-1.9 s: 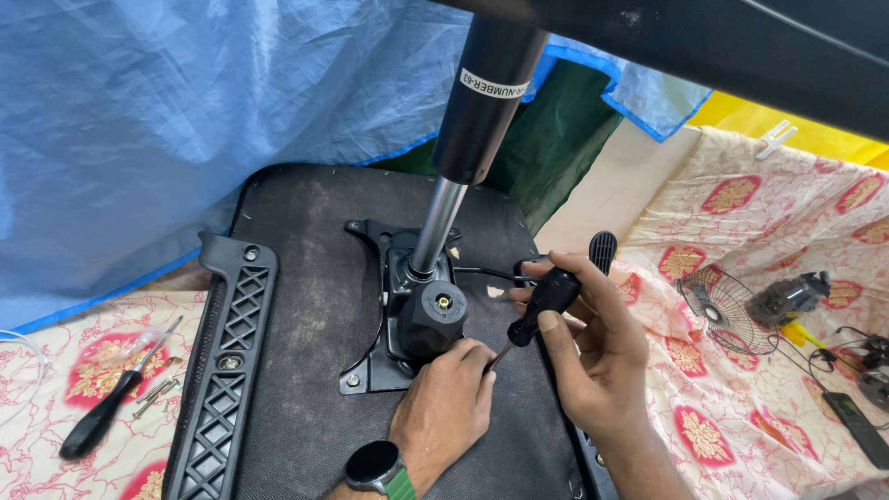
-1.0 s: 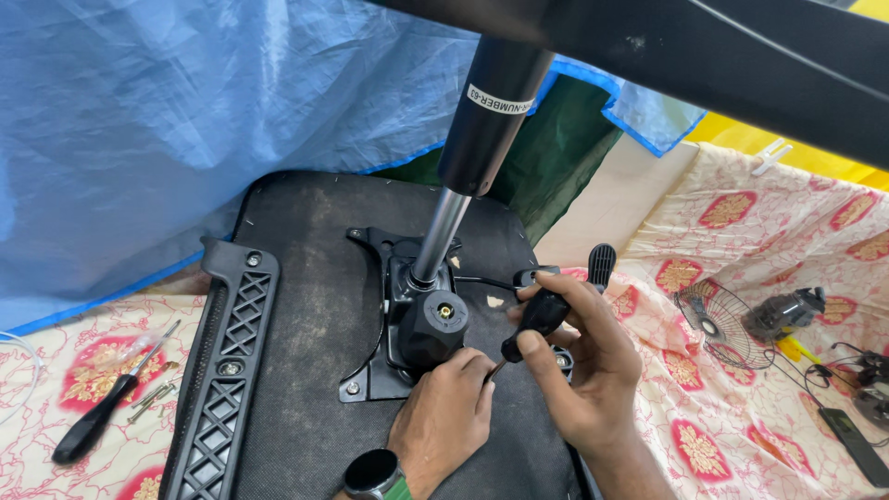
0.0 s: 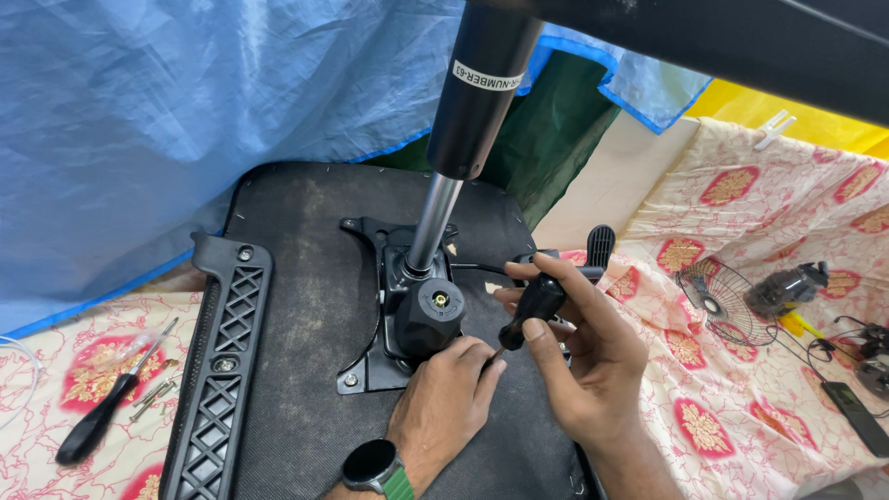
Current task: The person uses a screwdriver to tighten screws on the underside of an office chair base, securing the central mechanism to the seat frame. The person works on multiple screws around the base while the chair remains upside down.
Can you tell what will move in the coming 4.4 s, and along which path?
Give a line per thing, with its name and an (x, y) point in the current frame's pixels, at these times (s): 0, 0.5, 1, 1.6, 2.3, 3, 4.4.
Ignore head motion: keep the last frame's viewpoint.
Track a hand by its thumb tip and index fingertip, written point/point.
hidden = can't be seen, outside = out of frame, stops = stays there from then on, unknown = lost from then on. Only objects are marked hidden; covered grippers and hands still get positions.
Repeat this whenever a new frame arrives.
black-handled screwdriver: (526, 315) (542, 310) (528, 303) (512, 328) (512, 323) (511, 318) (530, 309)
left hand: (504, 366)/(491, 364) (501, 366)/(489, 367) (491, 369)/(485, 363) (491, 370)/(479, 359) (490, 376)/(475, 374) (498, 366)/(484, 337) (500, 366)/(494, 359)
right hand: (531, 323)/(546, 258) (550, 306)/(572, 249) (524, 306)/(538, 248) (517, 319)/(514, 286) (536, 248)/(529, 319) (551, 238)/(536, 302) (533, 297)/(539, 220)

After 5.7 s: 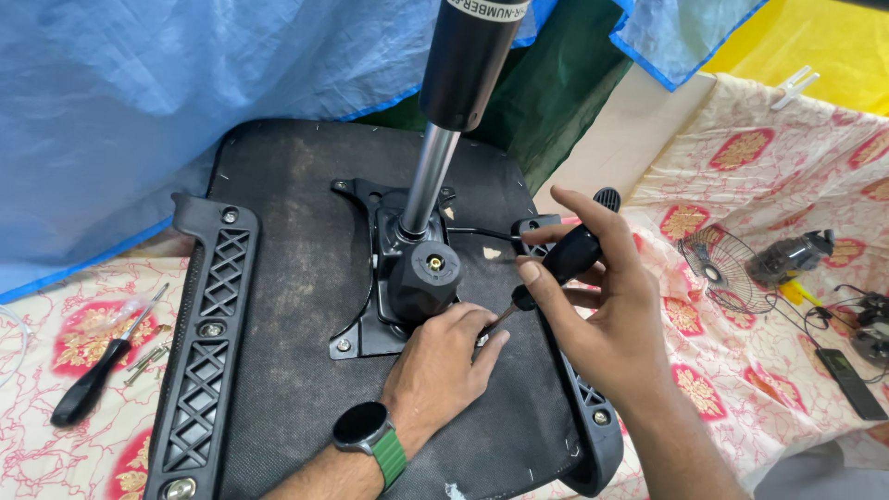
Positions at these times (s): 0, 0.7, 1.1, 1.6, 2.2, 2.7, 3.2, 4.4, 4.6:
black-handled screwdriver: (543, 279) (530, 277) (426, 275) (369, 276) (352, 280) (338, 274) (321, 283) (343, 282) (336, 276)
left hand: (503, 336)/(490, 320) (392, 326)/(390, 316) (321, 353)/(327, 325) (331, 363)/(327, 333) (331, 361)/(329, 336) (338, 362)/(331, 336) (342, 362)/(328, 347) (340, 360)/(339, 333) (340, 356)/(342, 327)
right hand: (529, 270)/(559, 195) (527, 260)/(561, 176) (405, 267)/(425, 177) (351, 270)/(353, 179) (317, 281)/(313, 182) (326, 264)/(327, 206) (336, 273)/(305, 206) (303, 313)/(340, 260) (296, 310)/(328, 273)

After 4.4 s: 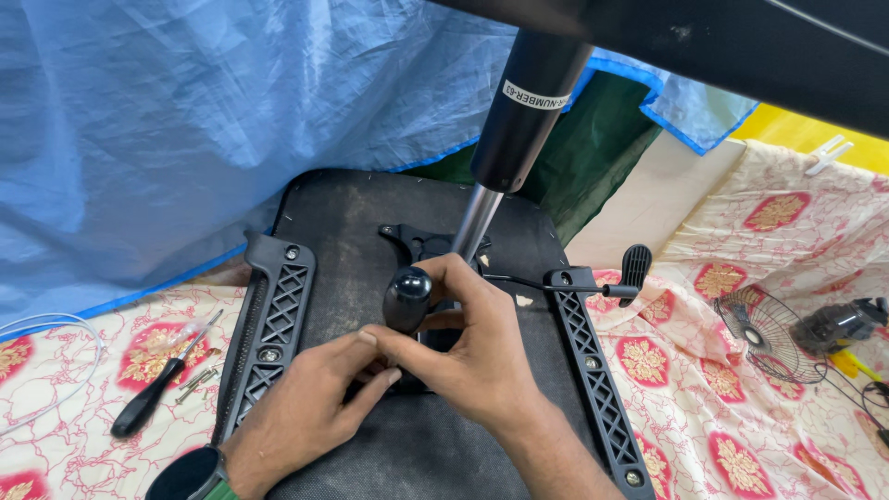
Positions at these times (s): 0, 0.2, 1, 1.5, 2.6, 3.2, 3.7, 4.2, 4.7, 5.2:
black-handled screwdriver: (406, 307) (400, 302) (400, 303) (397, 309) (401, 296) (404, 292) (400, 296) (395, 282) (395, 288) (402, 293)
right hand: (372, 332)/(403, 288) (367, 329)/(393, 298) (378, 338)/(399, 317) (380, 348)/(395, 316) (376, 329)/(413, 307) (381, 331)/(395, 310) (367, 335)/(379, 279) (376, 329)/(386, 291) (382, 342)/(385, 297) (376, 337)/(383, 288)

